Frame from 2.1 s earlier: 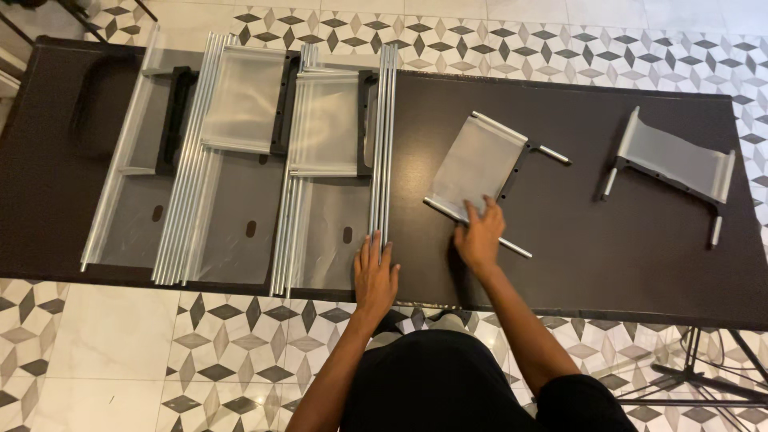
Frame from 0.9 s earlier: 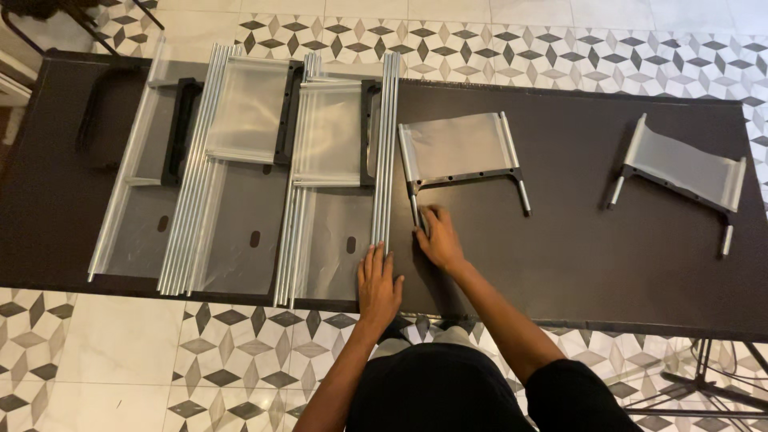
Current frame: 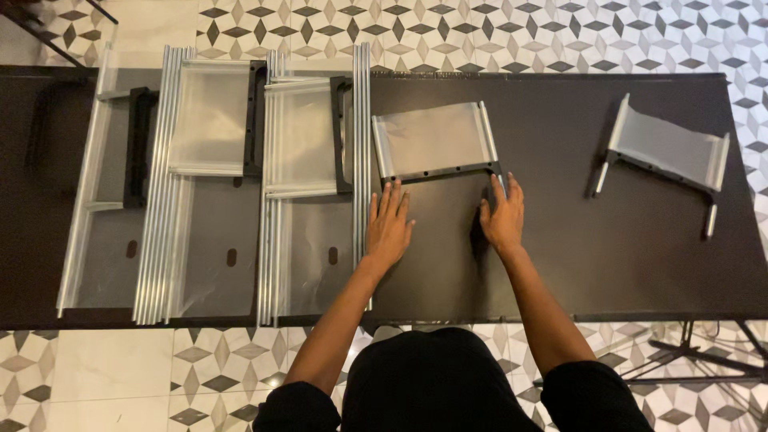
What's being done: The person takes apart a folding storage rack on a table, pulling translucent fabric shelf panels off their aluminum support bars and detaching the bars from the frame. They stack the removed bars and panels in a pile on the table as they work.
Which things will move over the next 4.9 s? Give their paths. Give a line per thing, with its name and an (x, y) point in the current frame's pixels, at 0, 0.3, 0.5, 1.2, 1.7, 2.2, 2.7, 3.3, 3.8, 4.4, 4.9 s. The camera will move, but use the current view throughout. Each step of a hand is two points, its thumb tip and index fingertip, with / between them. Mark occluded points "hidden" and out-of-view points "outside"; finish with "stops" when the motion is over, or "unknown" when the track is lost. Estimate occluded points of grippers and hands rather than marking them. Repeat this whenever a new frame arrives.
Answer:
translucent fabric panel with black bracket and aluminum legs: (436, 146) (436, 136) (433, 124) (438, 117) (453, 117) stops
translucent fabric panel with black bracket and aluminum legs: (667, 152) (667, 152) (667, 152) (667, 152) (667, 152) (667, 152) (667, 152) (671, 163) (636, 189) (493, 225) (458, 238)
left hand: (411, 223)/(404, 193) (391, 212)/(395, 182) (387, 197)/(392, 168) (404, 201)/(398, 173) (442, 269)/(437, 241) (456, 288)/(446, 261) (557, 264)/(551, 240) (599, 208)/(589, 190) (566, 250)/(560, 231) (433, 302)/(424, 283) (401, 309)/(392, 292)
right hand: (484, 203)/(494, 177) (484, 194)/(494, 172) (478, 184)/(490, 161) (476, 191)/(489, 164) (480, 245)/(490, 222) (512, 282)/(519, 264) (614, 261)/(619, 249) (701, 240)/(724, 227) (683, 254)/(692, 242) (548, 281)/(554, 266) (515, 289)/(520, 275)

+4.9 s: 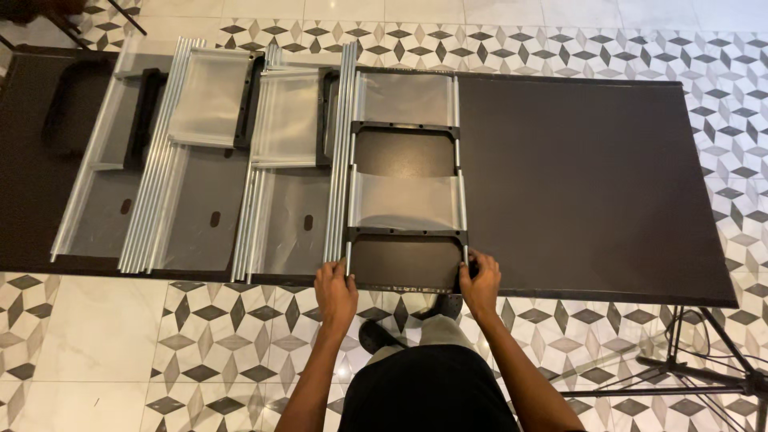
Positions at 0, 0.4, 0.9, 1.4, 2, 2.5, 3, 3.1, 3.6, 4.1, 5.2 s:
left hand: (351, 276)/(344, 259) (350, 273)/(342, 253) (351, 270)/(340, 250) (403, 302)/(392, 276) (416, 288)/(429, 258) (429, 341)/(400, 313) (321, 347)/(291, 321) (295, 345)/(266, 319) (244, 348)/(224, 319) (238, 348)/(218, 319) (246, 348)/(226, 319)
right hand: (463, 265)/(469, 252) (462, 264)/(468, 250) (461, 260)/(468, 248) (466, 279)/(469, 265) (444, 313)/(431, 271) (493, 307)/(491, 285) (443, 302)/(451, 280) (417, 305)/(426, 281) (361, 319)/(373, 296) (356, 313)/(367, 291) (341, 313)/(352, 288)

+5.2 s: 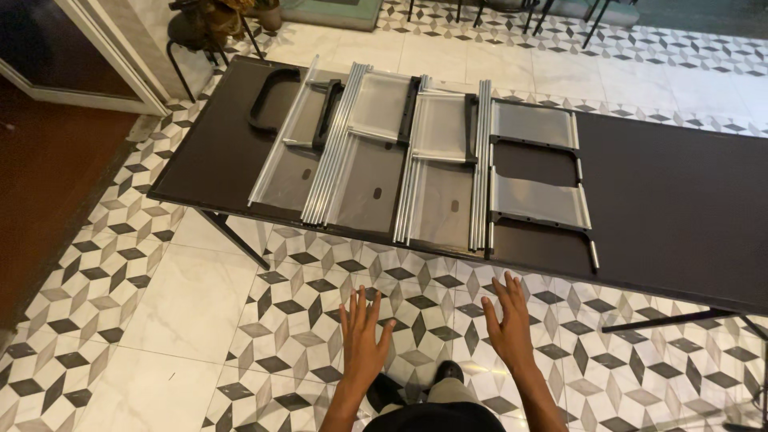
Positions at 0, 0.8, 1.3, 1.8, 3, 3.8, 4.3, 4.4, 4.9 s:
translucent fabric panel with black bracket and aluminum legs: (540, 206) (540, 206) (540, 206) (540, 206) (540, 206) (540, 206) (540, 206) (540, 206) (548, 221)
left hand: (393, 321)/(377, 292) (407, 338)/(398, 308) (441, 353)/(430, 321) (497, 403)/(483, 370) (498, 312)/(495, 281) (516, 259)/(507, 232) (510, 259)/(495, 233) (509, 259)/(494, 232) (505, 262)/(490, 237)
right hand: (485, 301)/(495, 281) (483, 325)/(492, 302) (507, 341)/(516, 316) (566, 386)/(571, 360) (553, 321)/(562, 303) (581, 258)/(587, 242) (584, 253)/(592, 235) (579, 255)/(587, 236) (577, 257)/(586, 240)

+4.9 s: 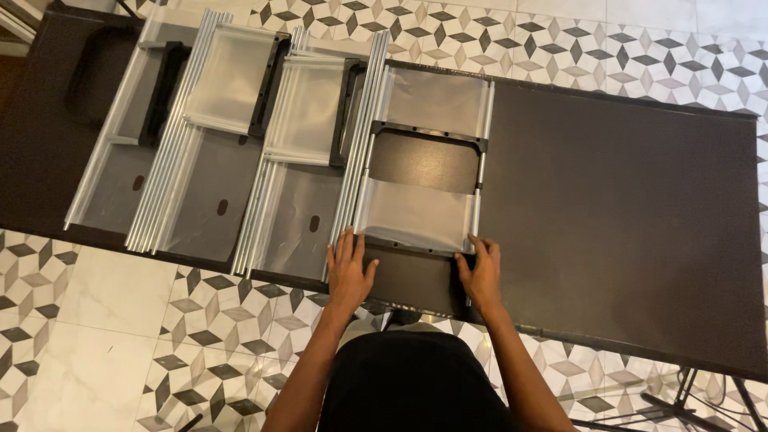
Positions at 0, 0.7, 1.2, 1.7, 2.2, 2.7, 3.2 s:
translucent fabric panel with black bracket and aluminum legs: (416, 220) (433, 232) (437, 235) (438, 231) (442, 241) (468, 248) (549, 271)
left hand: (376, 261)/(360, 232) (372, 235)/(368, 232) (366, 233)/(371, 231) (366, 233)/(375, 230) (378, 239)/(372, 223) (398, 247)/(403, 246) (468, 253)/(468, 250)
right hand: (458, 255)/(471, 234) (504, 248)/(495, 240) (506, 247)/(494, 248) (510, 244)/(499, 244) (511, 259)/(502, 262) (533, 301)/(535, 291) (608, 315)/(591, 311)

